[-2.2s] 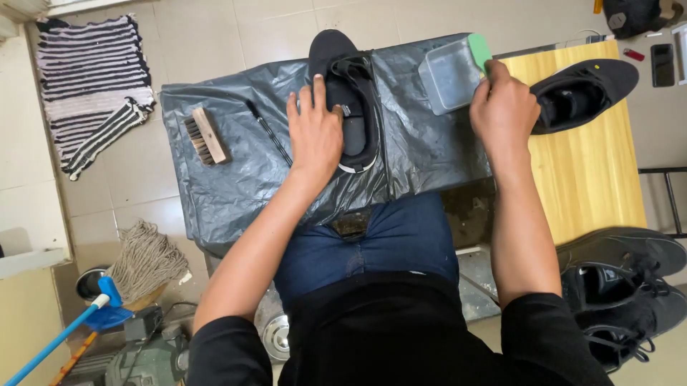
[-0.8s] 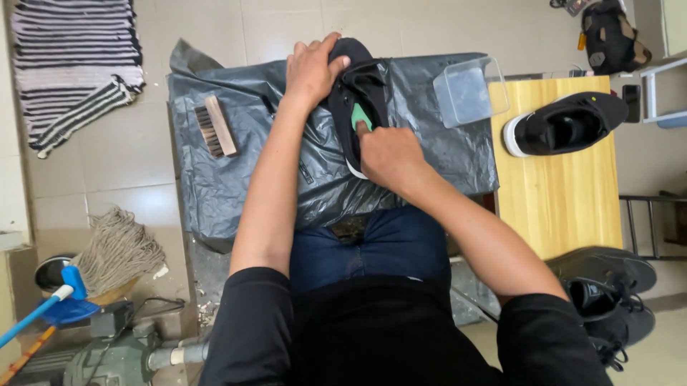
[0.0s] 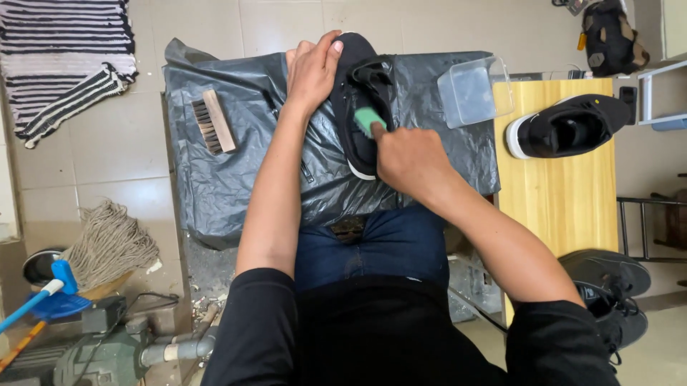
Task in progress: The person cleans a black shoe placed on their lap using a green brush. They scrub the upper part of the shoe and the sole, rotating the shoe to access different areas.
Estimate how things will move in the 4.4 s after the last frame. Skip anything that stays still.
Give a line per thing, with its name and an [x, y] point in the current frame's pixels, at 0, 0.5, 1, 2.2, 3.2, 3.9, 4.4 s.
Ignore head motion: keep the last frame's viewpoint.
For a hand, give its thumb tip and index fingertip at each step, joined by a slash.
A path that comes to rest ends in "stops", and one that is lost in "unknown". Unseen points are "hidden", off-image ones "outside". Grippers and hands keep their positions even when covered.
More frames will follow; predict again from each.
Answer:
green scrub brush: [371, 125] [375, 133] [372, 130] [374, 131] [377, 135] [359, 95] [371, 135]
right hand: [392, 146]/[378, 123] [396, 156]/[377, 129] [391, 154]/[378, 134] [389, 147]/[386, 142] [397, 154]/[386, 143] [371, 111]/[369, 101] [398, 151]/[383, 141]

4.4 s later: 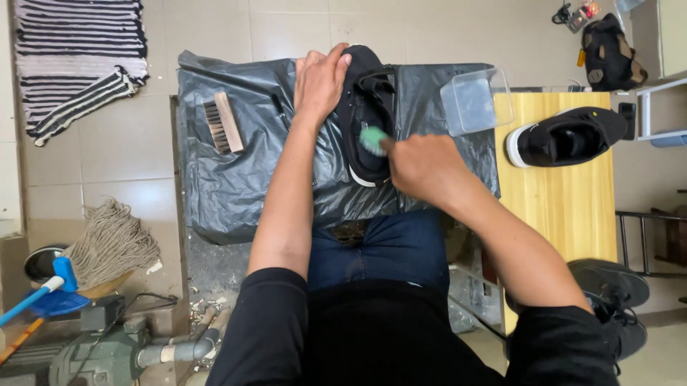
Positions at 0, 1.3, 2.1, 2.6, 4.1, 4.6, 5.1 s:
green scrub brush: [377, 142] [377, 119] [377, 102] [382, 128] [369, 125] [369, 106] [366, 100]
right hand: [403, 157]/[388, 148] [396, 139]/[382, 124] [395, 123]/[376, 104] [408, 149]/[390, 124] [381, 152]/[370, 123] [379, 130]/[374, 107] [369, 124]/[366, 100]

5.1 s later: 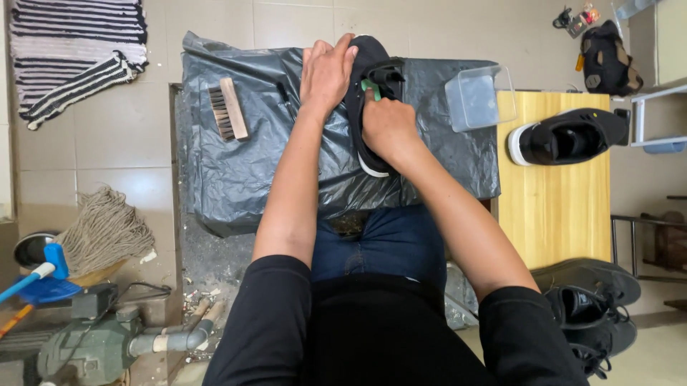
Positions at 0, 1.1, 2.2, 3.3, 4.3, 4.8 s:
green scrub brush: [372, 92] [376, 122] [375, 101] [377, 104] [370, 99] [374, 104]
right hand: [375, 116]/[372, 93] [382, 138]/[388, 141] [378, 120]/[376, 105] [388, 125]/[381, 110] [369, 118]/[370, 109] [384, 123]/[379, 112]

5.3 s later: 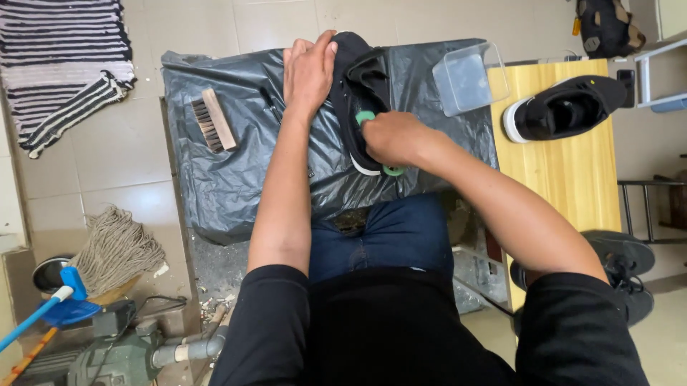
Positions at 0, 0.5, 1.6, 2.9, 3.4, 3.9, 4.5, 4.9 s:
green scrub brush: [367, 121] [358, 97] [363, 120] [360, 95] [365, 98] [366, 107] [364, 108] [362, 133]
left hand: [334, 46]/[336, 33] [333, 45]/[335, 33] [335, 47]/[336, 34] [334, 48]/[335, 35] [338, 50]/[340, 43] [339, 50]/[339, 47] stops
right hand: [374, 141]/[384, 145] [364, 117]/[357, 98] [374, 136]/[376, 144] [365, 118]/[358, 91] [371, 117]/[365, 97] [373, 126]/[379, 122] [376, 125]/[375, 114] [371, 157]/[371, 148]

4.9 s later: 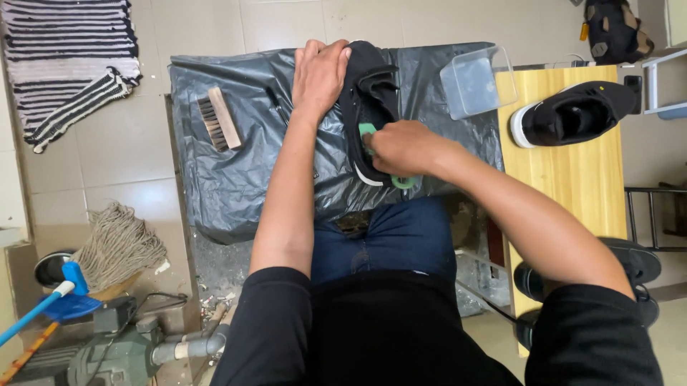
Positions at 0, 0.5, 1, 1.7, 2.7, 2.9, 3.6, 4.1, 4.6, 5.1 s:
green scrub brush: [369, 135] [364, 109] [369, 100] [372, 98] [386, 124] [381, 114] [378, 103] [379, 117] [365, 131] [362, 103]
right hand: [378, 159]/[378, 150] [367, 129]/[366, 126] [373, 114]/[371, 110] [374, 119]/[374, 105] [398, 141]/[398, 148] [389, 135]/[390, 141] [388, 122]/[385, 114] [386, 131]/[397, 132] [371, 154]/[380, 155] [362, 121]/[361, 111]

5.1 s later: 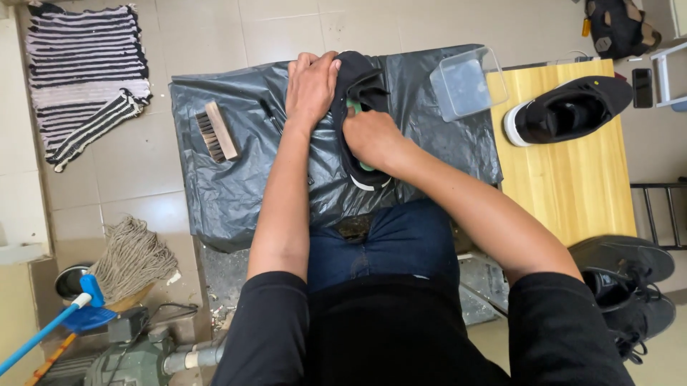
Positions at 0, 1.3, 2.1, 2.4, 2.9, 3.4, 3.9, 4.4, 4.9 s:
green scrub brush: [354, 109] [367, 116] [372, 136] [364, 105] [368, 119] [372, 131] [361, 117] [357, 105] [363, 120]
right hand: [355, 127]/[354, 117] [366, 137]/[366, 144] [389, 153]/[384, 152] [365, 125]/[362, 103] [379, 132]/[375, 126] [375, 149]/[376, 156] [364, 138]/[360, 115] [362, 125]/[359, 106] [377, 138]/[370, 125]

